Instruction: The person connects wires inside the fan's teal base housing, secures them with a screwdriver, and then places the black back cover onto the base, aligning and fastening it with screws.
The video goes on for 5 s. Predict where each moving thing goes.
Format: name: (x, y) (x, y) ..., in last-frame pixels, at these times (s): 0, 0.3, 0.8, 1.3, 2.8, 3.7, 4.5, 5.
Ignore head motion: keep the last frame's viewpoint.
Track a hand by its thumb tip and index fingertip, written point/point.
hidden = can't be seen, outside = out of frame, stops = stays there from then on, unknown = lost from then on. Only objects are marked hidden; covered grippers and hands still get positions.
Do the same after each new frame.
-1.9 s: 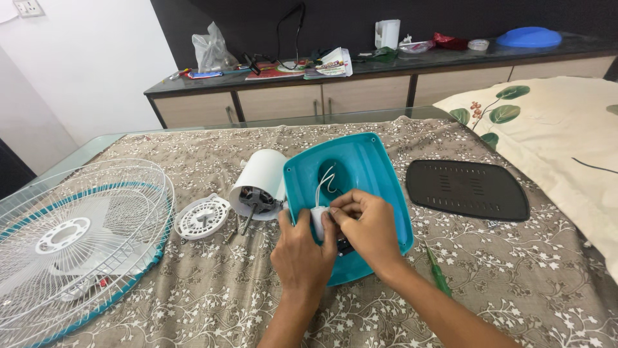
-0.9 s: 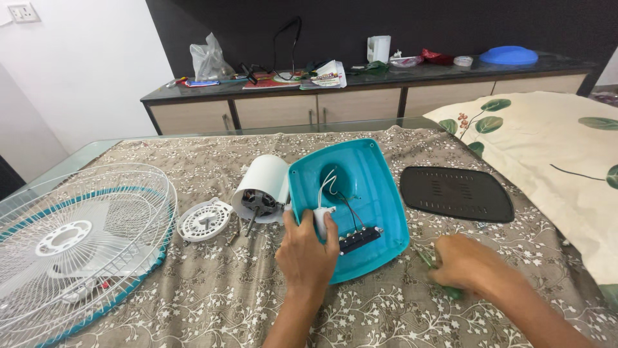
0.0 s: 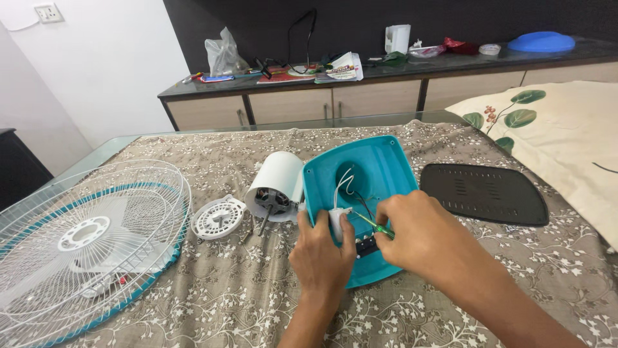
green-handled screwdriver: (379, 228) (378, 232) (380, 232) (380, 232) (373, 224) (366, 219) (373, 220) (367, 218)
right hand: (376, 234)/(379, 219) (378, 244)/(383, 234) (378, 239)/(379, 224) (381, 239)/(385, 227) (368, 228)/(380, 230) (366, 231)/(378, 233) (372, 226)/(382, 226) (367, 229)/(376, 223)

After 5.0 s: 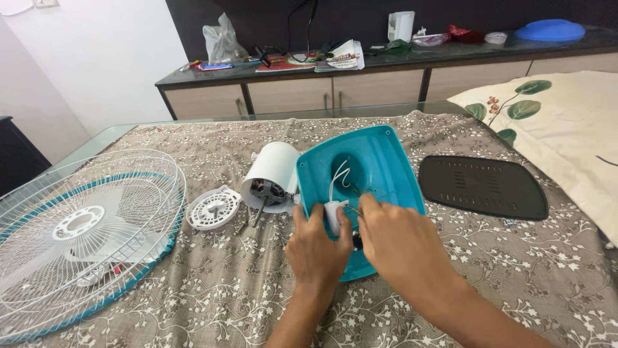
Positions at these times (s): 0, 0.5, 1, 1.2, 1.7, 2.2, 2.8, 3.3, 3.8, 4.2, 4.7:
green-handled screwdriver: (358, 212) (356, 212) (356, 210) (356, 212) (360, 214) (356, 210) (364, 211) (361, 211) (368, 217) (380, 213) (374, 219)
right hand: (359, 222)/(369, 216) (355, 218)/(374, 220) (361, 222)/(366, 221) (356, 218)/(368, 220) (363, 216)/(375, 209) (371, 230)/(366, 220) (361, 211)/(373, 210) (361, 219)/(372, 220) (363, 226)/(376, 214) (375, 219)/(379, 212) (364, 222)/(375, 221)

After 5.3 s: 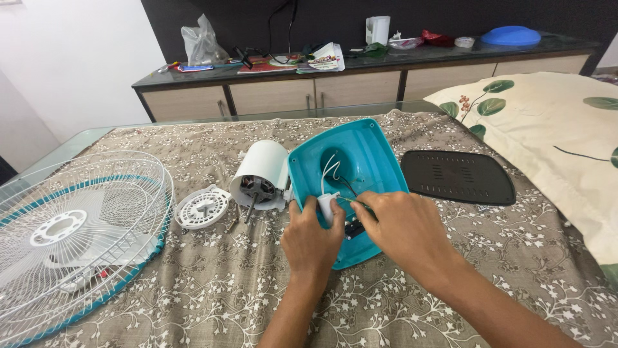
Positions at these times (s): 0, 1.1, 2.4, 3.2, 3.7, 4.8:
green-handled screwdriver: (360, 203) (348, 198) (344, 194) (341, 195) (347, 195) (347, 194)
left hand: (335, 202)/(320, 212) (331, 199)/(314, 191) (335, 205)/(318, 190) stops
right hand: (353, 209)/(363, 208) (373, 209)/(363, 199) (366, 207)/(358, 198) (373, 207)/(363, 199) (364, 209)/(367, 209) (373, 210)/(370, 204)

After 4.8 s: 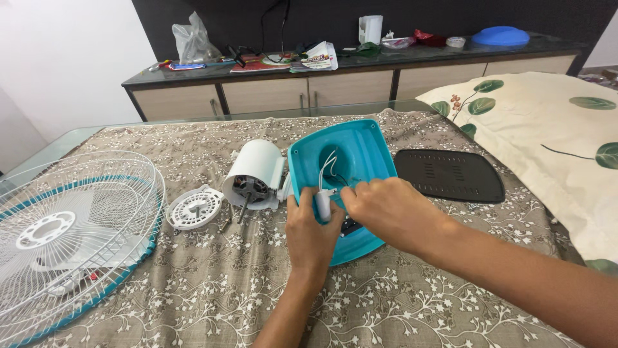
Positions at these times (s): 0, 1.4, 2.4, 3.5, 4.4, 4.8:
green-handled screwdriver: (341, 192) (340, 192) (353, 194) (344, 194) (347, 193) (364, 193)
right hand: (367, 208)/(364, 202) (361, 208)/(352, 194) (360, 199)/(361, 189) (360, 202)/(362, 203) (346, 196)/(363, 208) (358, 195)/(366, 197)

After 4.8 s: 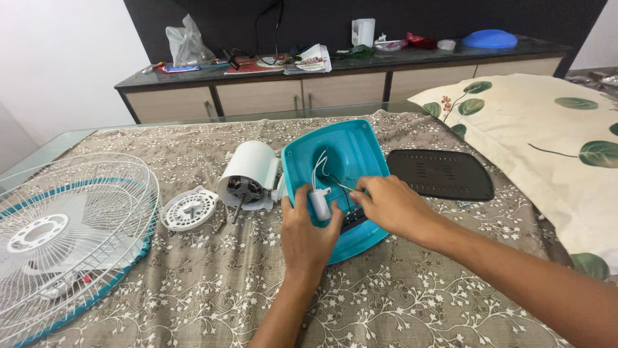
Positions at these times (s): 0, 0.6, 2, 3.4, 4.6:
green-handled screwdriver: (358, 192) (408, 207) (355, 201) (333, 193) (370, 204)
left hand: (332, 205)/(310, 189) (327, 202)/(311, 185) (328, 197)/(308, 191) (329, 201)/(314, 199) (321, 195)/(315, 198)
right hand: (352, 195)/(360, 197) (395, 208)/(405, 201) (351, 208)/(353, 199) (346, 200)/(351, 199) (367, 210)/(373, 203)

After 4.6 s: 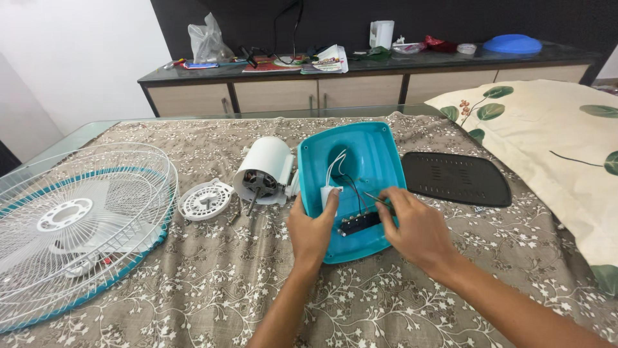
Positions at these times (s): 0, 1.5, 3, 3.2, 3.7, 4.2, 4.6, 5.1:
green-handled screwdriver: (383, 202) (410, 220) (363, 201) (357, 199) (365, 201) (372, 203) (379, 205) (448, 206)
left hand: (336, 191)/(329, 194) (330, 186)/(327, 194) (332, 187)/(327, 194) (332, 187)/(327, 194) (334, 188)/(325, 197) (333, 188)/(325, 195) (334, 189)/(326, 196) (347, 198)/(332, 193)
right hand: (380, 208)/(386, 201) (399, 227)/(406, 214) (359, 205)/(362, 199) (357, 203)/(362, 202) (361, 210)/(364, 208) (357, 203)/(363, 203) (374, 206)/(380, 207) (442, 210)/(443, 204)

